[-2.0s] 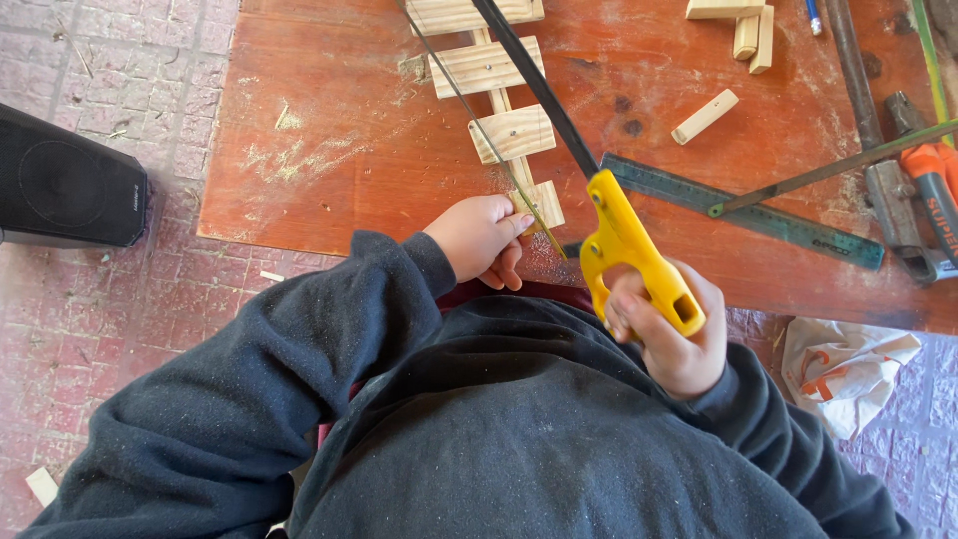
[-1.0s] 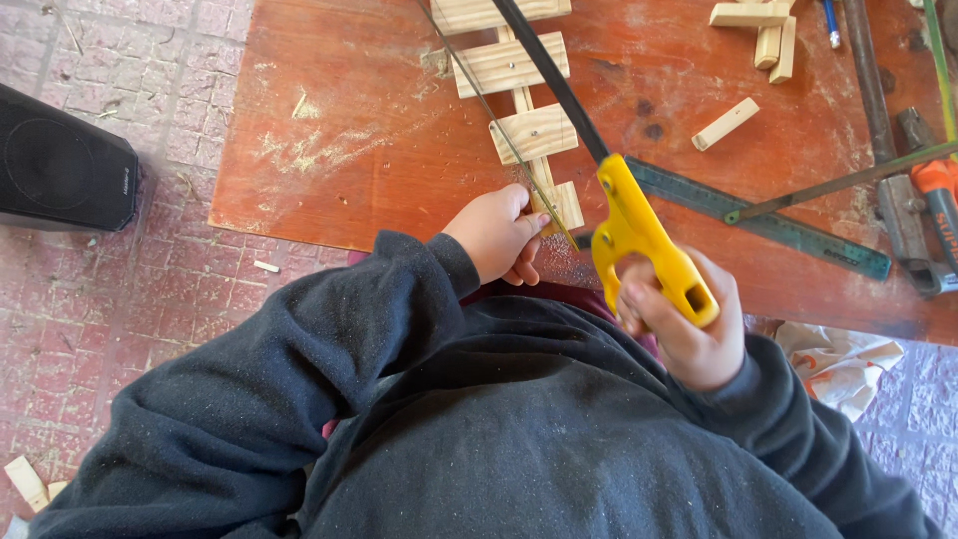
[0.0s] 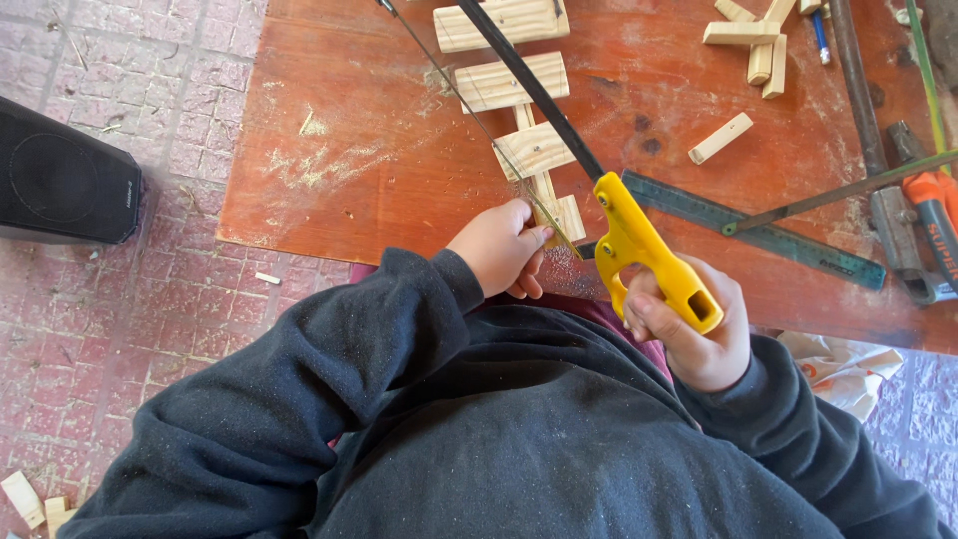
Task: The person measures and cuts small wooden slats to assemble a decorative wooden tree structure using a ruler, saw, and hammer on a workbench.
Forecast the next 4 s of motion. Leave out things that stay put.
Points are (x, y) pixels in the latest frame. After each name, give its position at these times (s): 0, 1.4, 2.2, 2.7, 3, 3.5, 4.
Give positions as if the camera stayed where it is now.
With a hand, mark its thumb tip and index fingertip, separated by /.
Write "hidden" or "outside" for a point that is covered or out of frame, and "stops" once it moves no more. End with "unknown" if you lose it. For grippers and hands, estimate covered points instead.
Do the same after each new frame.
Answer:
hacksaw with yellow handle: (602, 183) (631, 213) (690, 304) (710, 328) (723, 298) (713, 264) (718, 251)
wooden slat tree structure: (510, 81) (510, 80) (501, 33) (501, 28) outside stops
left hand: (546, 229)/(546, 243) (544, 227)/(539, 243) (534, 227)/(530, 243) (528, 225)/(532, 239) (522, 213)/(525, 217) (500, 186)/(497, 205) (504, 194)/(527, 78)
right hand: (638, 305)/(639, 310) (667, 340)/(671, 356) (796, 505)/(799, 514) (808, 529)/(819, 529) (801, 510)/(806, 519) (777, 460)/(773, 467) (785, 449)/(783, 458)

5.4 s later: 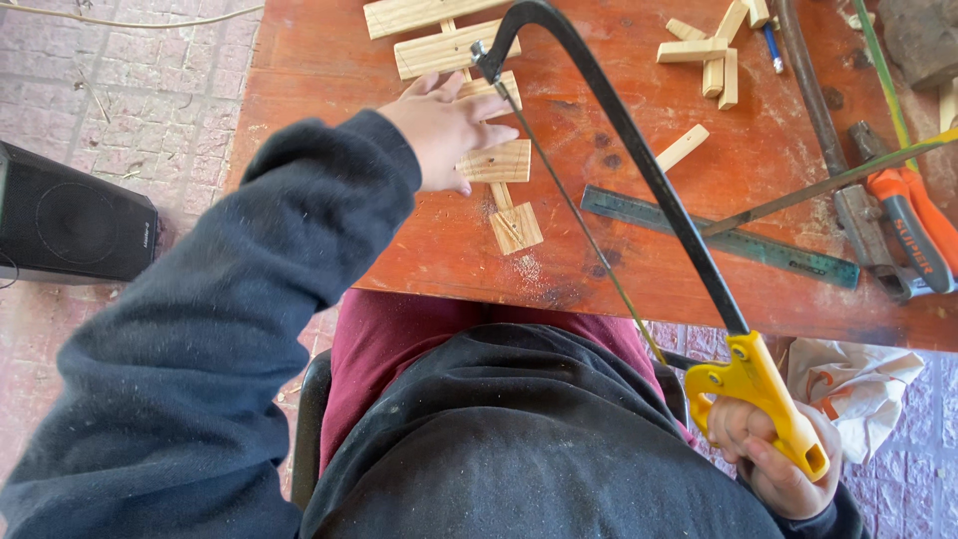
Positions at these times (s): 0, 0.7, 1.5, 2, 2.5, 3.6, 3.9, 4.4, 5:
hacksaw with yellow handle: (689, 243) (613, 234) (601, 231) (561, 169) (584, 208) (617, 235) (593, 201) (627, 248) (592, 210)
wooden slat tree structure: (455, 49) (451, 46) (450, 46) (452, 42) (452, 44) (455, 69) (453, 55) (455, 73) (455, 74)
left hand: (463, 195)/(515, 133) (503, 232)/(491, 241) (503, 228)/(502, 237) stops
right hand: (757, 445)/(766, 454) (703, 412)/(710, 430) (665, 388)/(672, 410) (586, 281)/(583, 287) (623, 336)/(626, 345) (674, 381)/(678, 393) (627, 314)/(634, 331) (688, 410)/(691, 429) (621, 333)/(626, 348)

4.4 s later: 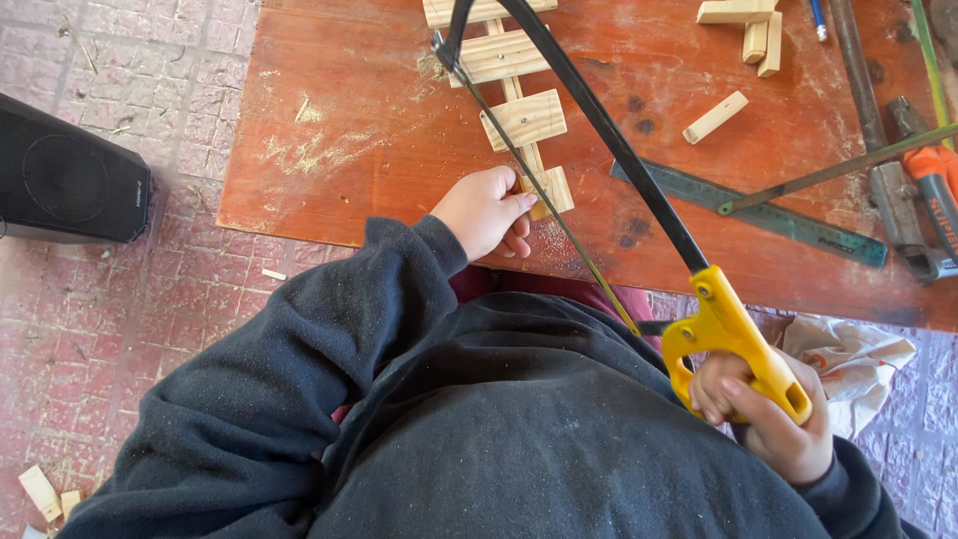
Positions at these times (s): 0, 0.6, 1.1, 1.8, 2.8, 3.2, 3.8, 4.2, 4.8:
hacksaw with yellow handle: (666, 222) (635, 180) (627, 161) (656, 220) (639, 196) (661, 225) (671, 232) (636, 180) (677, 237)
wooden slat tree structure: (494, 27) (496, 28) (500, 54) (502, 56) (500, 56) (500, 54) (504, 58) (501, 58) (497, 61)
right hand: (723, 387)/(724, 406) (659, 309)/(662, 323) (654, 276)/(661, 293) (690, 341)/(696, 360) (660, 299)/(663, 316) (697, 347)/(700, 362) (709, 373)/(711, 394) (664, 286)/(663, 299) (727, 372)/(731, 387)

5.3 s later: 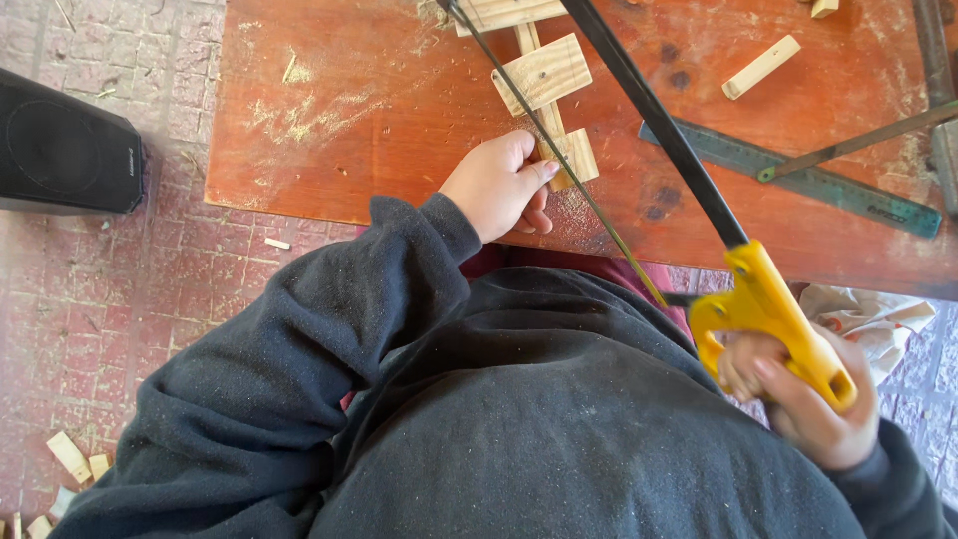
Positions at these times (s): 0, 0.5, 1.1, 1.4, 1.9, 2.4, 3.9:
hacksaw with yellow handle: (716, 210) (660, 149) (649, 130) (704, 211) (676, 166) (681, 181) (693, 153)
wooden slat tree structure: (512, 12) (515, 3) outside outside outside outside outside
left hand: (549, 164)/(538, 183) (550, 168)/(536, 184) (554, 167)/(550, 183) (548, 166)/(536, 184) (551, 165)/(538, 183) (548, 166)/(538, 184) (545, 184)/(540, 186)
right hand: (759, 363)/(755, 385) (679, 268)/(685, 295) (668, 260)/(668, 279) (744, 366)/(754, 393) (695, 283)/(701, 313) (706, 312)/(700, 318) (710, 300)/(711, 313)

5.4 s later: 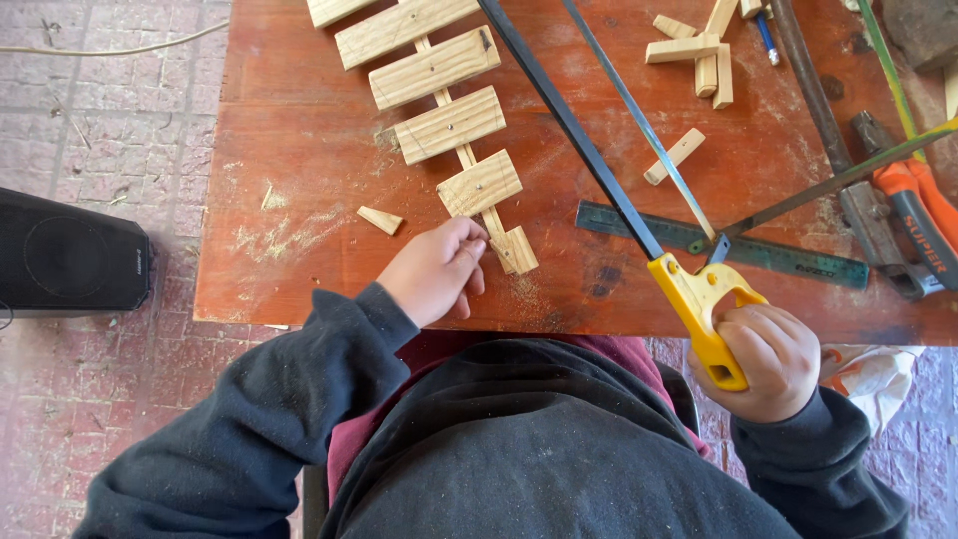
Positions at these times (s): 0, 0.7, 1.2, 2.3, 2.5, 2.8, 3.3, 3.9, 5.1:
hacksaw with yellow handle: (651, 225) (667, 172) (660, 190) (656, 201) stops
loose hacksaw blade with yellow tip: (831, 184) (831, 184) (831, 184) (854, 174) (741, 224) (566, 302) (560, 298) (559, 286) (546, 273)
left hand: (475, 248)/(486, 255) (491, 261)/(490, 259) (495, 266)/(501, 245) (485, 264)/(501, 226) (495, 271)/(514, 222) (494, 273)/(516, 199) (501, 270)/(537, 222) (504, 264)/(538, 223) (510, 264)/(536, 220)
right hand: (693, 336)/(726, 349) (697, 300)/(721, 290) (717, 313)/(725, 290) outside/(948, 130) unknown

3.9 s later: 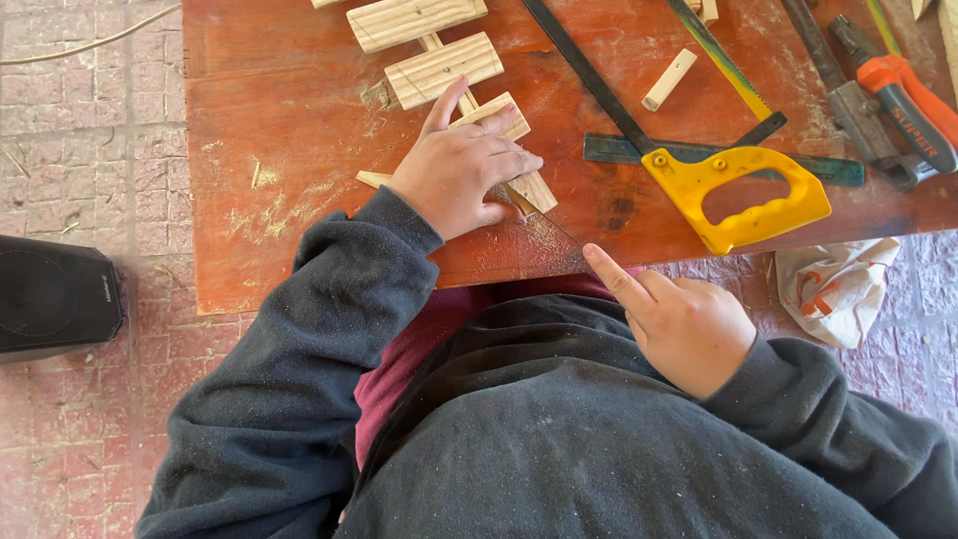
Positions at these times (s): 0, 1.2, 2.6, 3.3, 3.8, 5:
hacksaw with yellow handle: (659, 132) (659, 132) (659, 132) (656, 111) (715, 149) (655, 230)
loose hacksaw blade with yellow tip: (561, 232) (549, 218) (817, 18) (790, 86) stops
left hand: (507, 214)/(538, 164) (513, 213)/(536, 162) (522, 258)/(525, 192) (520, 265)/(524, 225) (452, 264)/(447, 233) (511, 237)/(520, 215)
right hand: (632, 299)/(592, 250) (609, 277)/(565, 228) (825, 108)/(831, 52) (709, 250)/(715, 214) (885, 319)/(847, 317) (804, 385)/(781, 376)

